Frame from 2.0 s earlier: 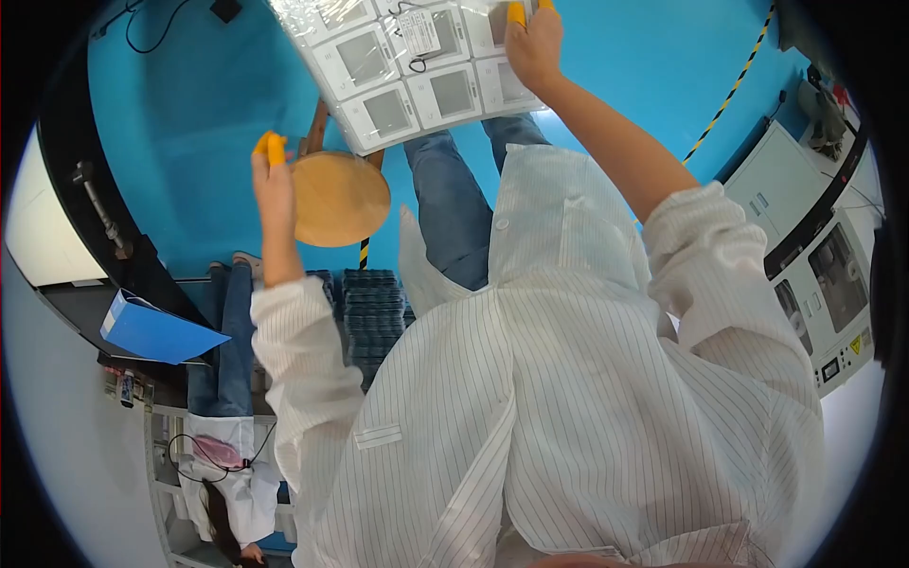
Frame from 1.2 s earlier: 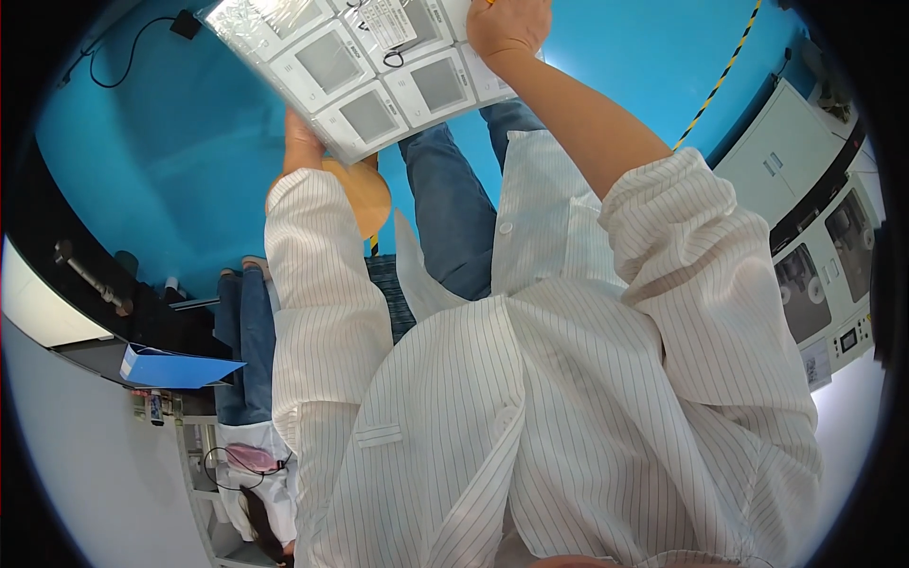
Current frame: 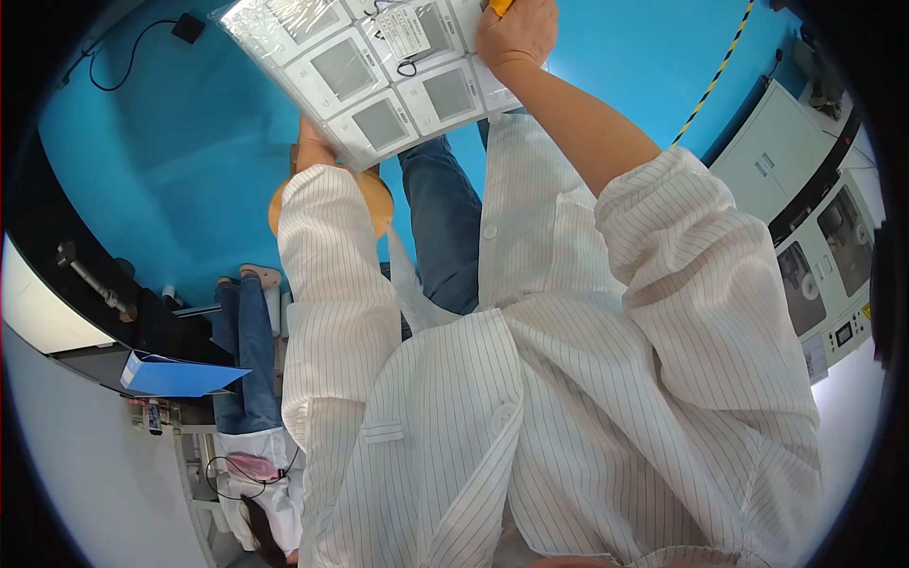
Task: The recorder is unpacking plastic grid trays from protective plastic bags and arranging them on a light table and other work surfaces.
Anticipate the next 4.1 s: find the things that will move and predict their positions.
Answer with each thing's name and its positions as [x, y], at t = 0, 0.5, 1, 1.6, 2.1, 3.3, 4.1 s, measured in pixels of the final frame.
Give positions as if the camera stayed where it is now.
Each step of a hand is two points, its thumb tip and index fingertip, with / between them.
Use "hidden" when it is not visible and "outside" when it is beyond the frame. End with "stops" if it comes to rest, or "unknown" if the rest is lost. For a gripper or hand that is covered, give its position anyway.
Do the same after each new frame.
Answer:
stack of gray plastic grid trays: [391, 50] [388, 49] [378, 52] [382, 49] [383, 46] [311, 77] [347, 2]
clear plastic wrap: [391, 50] [388, 50] [378, 52] [382, 50] [383, 47] [303, 78] outside
left hand: [308, 80]/[333, 72] [302, 88]/[324, 79] [290, 107]/[311, 93] [286, 106]/[309, 93] [285, 110]/[304, 97] [266, 213]/[292, 207] [416, 64]/[304, 97]

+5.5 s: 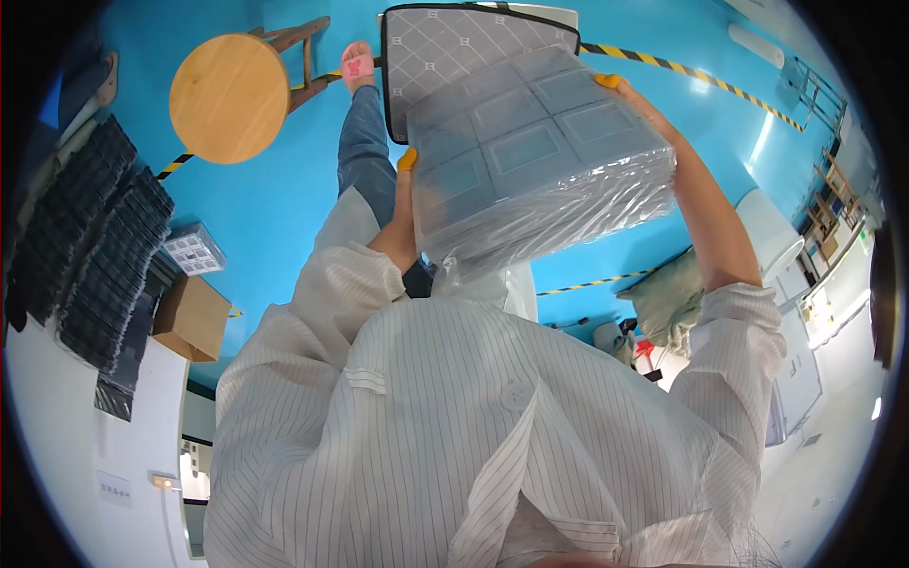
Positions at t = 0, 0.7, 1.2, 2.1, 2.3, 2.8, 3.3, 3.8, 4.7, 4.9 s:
stack of gray plastic grid trays: [533, 159] [527, 104] [488, 84] stops
clear plastic wrap: [540, 177] [523, 104] [483, 83] [517, 117] [517, 117] [517, 117] [505, 127] [483, 126] [466, 86] [465, 90]
left hand: [406, 156]/[441, 157] [387, 75]/[415, 73] [390, 97]/[376, 92] [566, 111]/[588, 98] [561, 110]/[584, 98] [559, 108]/[581, 96] [570, 119]/[594, 104] [573, 147]/[594, 128] [498, 59]/[492, 61] [459, 54]/[461, 62]
right hand: [615, 80]/[590, 88] [635, 120]/[619, 96] [586, 144]/[579, 131] [547, 180]/[553, 178] [548, 193]/[554, 186] [524, 198]/[536, 195] [475, 207]/[480, 202] [377, 229]/[382, 223] [383, 232]/[379, 230] [448, 246]/[439, 241]

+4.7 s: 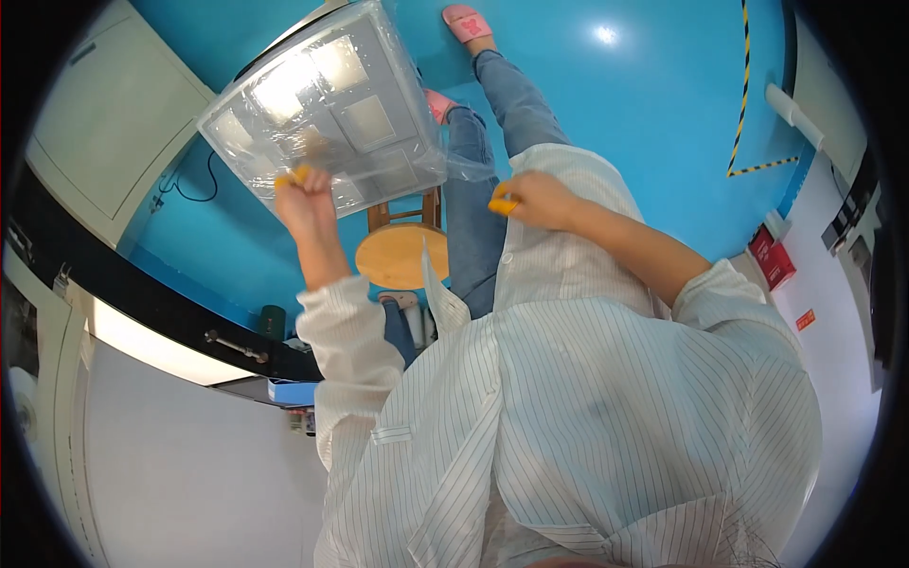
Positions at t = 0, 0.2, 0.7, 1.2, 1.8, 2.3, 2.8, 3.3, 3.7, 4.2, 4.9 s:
clear plastic wrap: [341, 149] [335, 169] [307, 151] [292, 250] [343, 213] [368, 223] [291, 179] [278, 134] [282, 136] [244, 112] [280, 83]
left hand: [292, 173]/[294, 180] [299, 219]/[302, 217] [295, 197]/[301, 183] [296, 311]/[306, 317] [350, 270]/[352, 269] [369, 285]/[367, 290] [276, 216]/[267, 206] [264, 164]/[259, 160] [272, 163]/[276, 158] [205, 131]/[212, 139] [200, 136]/[199, 140]
right hand: [500, 211]/[506, 205] [547, 122]/[547, 123] [292, 77]/[263, 48] [277, 92]/[249, 74] [278, 93]/[254, 73] [292, 78]/[264, 62] [293, 72]/[267, 57] [299, 69]/[273, 52] [300, 75]/[273, 56] [300, 81]/[273, 62] [344, 23]/[340, 19]

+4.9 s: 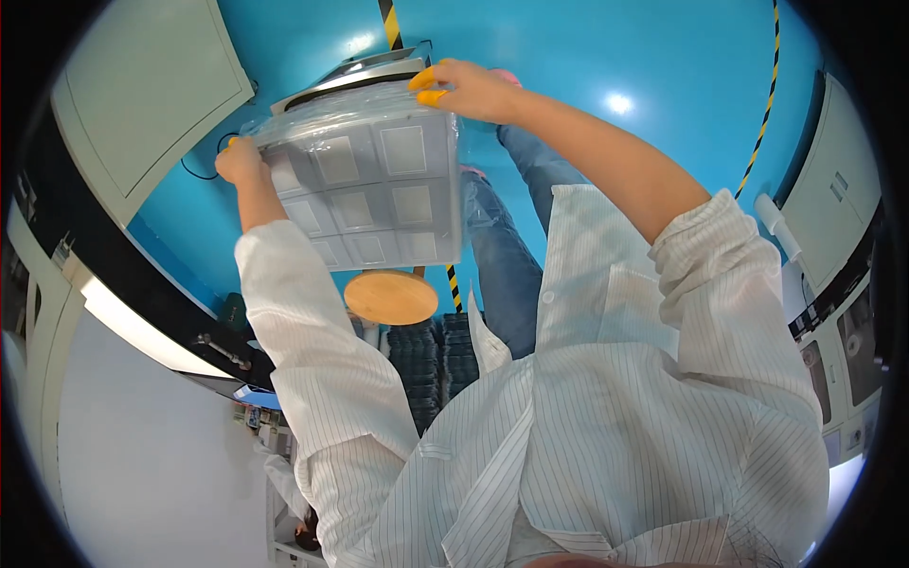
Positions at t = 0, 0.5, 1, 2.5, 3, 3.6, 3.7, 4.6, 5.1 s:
clear plastic wrap: [334, 114] [352, 107] [356, 112] [285, 144] [260, 162] [269, 213] [261, 225] [340, 264] [367, 280]
left hand: [241, 139]/[238, 140] [241, 133]/[243, 135] [233, 143]/[236, 141] [236, 122]/[239, 131] [270, 154]/[258, 162] [271, 154]/[271, 156] [295, 163]/[291, 168] [416, 215]/[412, 218] [409, 323]/[407, 325]
right hand: [424, 95]/[418, 86] [455, 100]/[453, 95] [457, 100]/[470, 86] [338, 160]/[318, 124] [347, 154]/[345, 131] [349, 152]/[328, 127] [350, 150]/[322, 126] [296, 157]/[278, 118] [298, 139]/[286, 110]

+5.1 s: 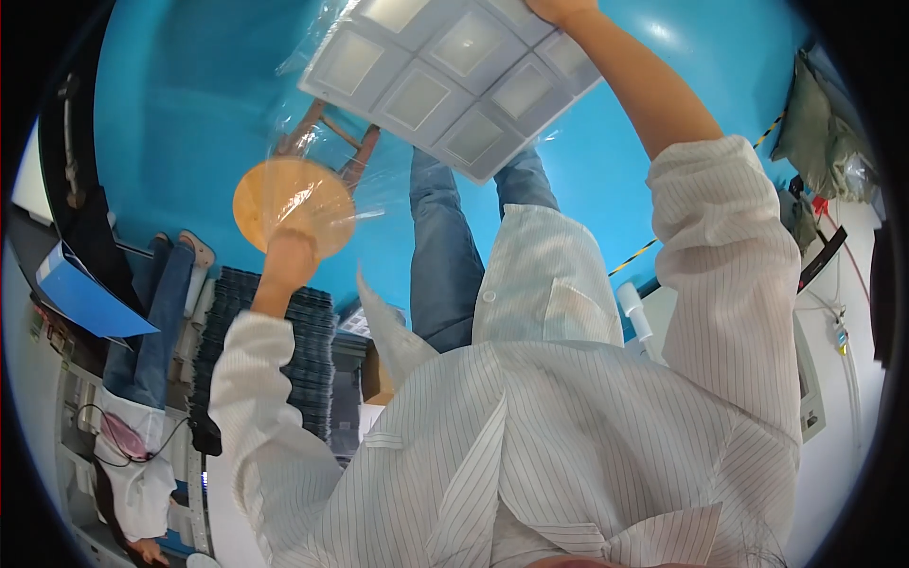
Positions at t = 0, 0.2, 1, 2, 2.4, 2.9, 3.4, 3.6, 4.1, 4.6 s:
clear plastic wrap: [320, 156] [314, 156] [356, 187] stops
single gray nine-window grid tray: hidden hidden hidden hidden hidden [472, 47] [465, 55] [458, 73] [417, 103] [306, 213]
left hand: [318, 249]/[311, 250] [330, 231]/[323, 230] [370, 189]/[344, 178] [318, 103]/[307, 95] [305, 91]/[296, 80] [317, 98]/[304, 81] [291, 89]/[290, 79] [273, 108]/[273, 87] [236, 153]/[235, 136] [232, 236]/[237, 228]
right hand: outside outside [628, 55]/[628, 44] [594, 105]/[588, 98] [591, 112]/[586, 97] [590, 117]/[581, 103] [589, 122]/[585, 105] [606, 138]/[604, 114] [582, 178]/[579, 151] [430, 278]/[429, 265]

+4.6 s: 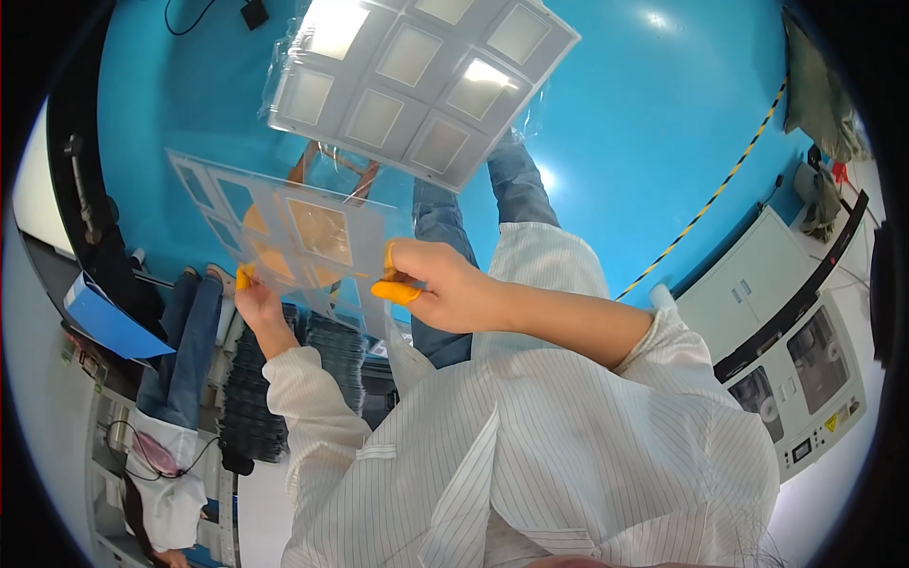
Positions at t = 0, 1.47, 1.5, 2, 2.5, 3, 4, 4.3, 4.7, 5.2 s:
single gray nine-window grid tray: [291, 241] [315, 180] [314, 183] [279, 237] [271, 252] [253, 194] [31, 254] [32, 280] [47, 315] hidden
left hand: [238, 269]/[242, 261] [230, 278]/[230, 260] [230, 281]/[230, 264] [234, 309]/[232, 300] [242, 313]/[241, 304] [231, 302]/[234, 298] [357, 272]/[362, 257] [383, 265]/[388, 253] [430, 262]/[437, 257] [498, 285]/[503, 282]
right hand: [391, 291]/[387, 278] [455, 221]/[435, 207] [453, 223]/[434, 208] [380, 240]/[363, 237] [348, 265]/[332, 265] [420, 182]/[388, 163] [40, 182]/[49, 181] unknown

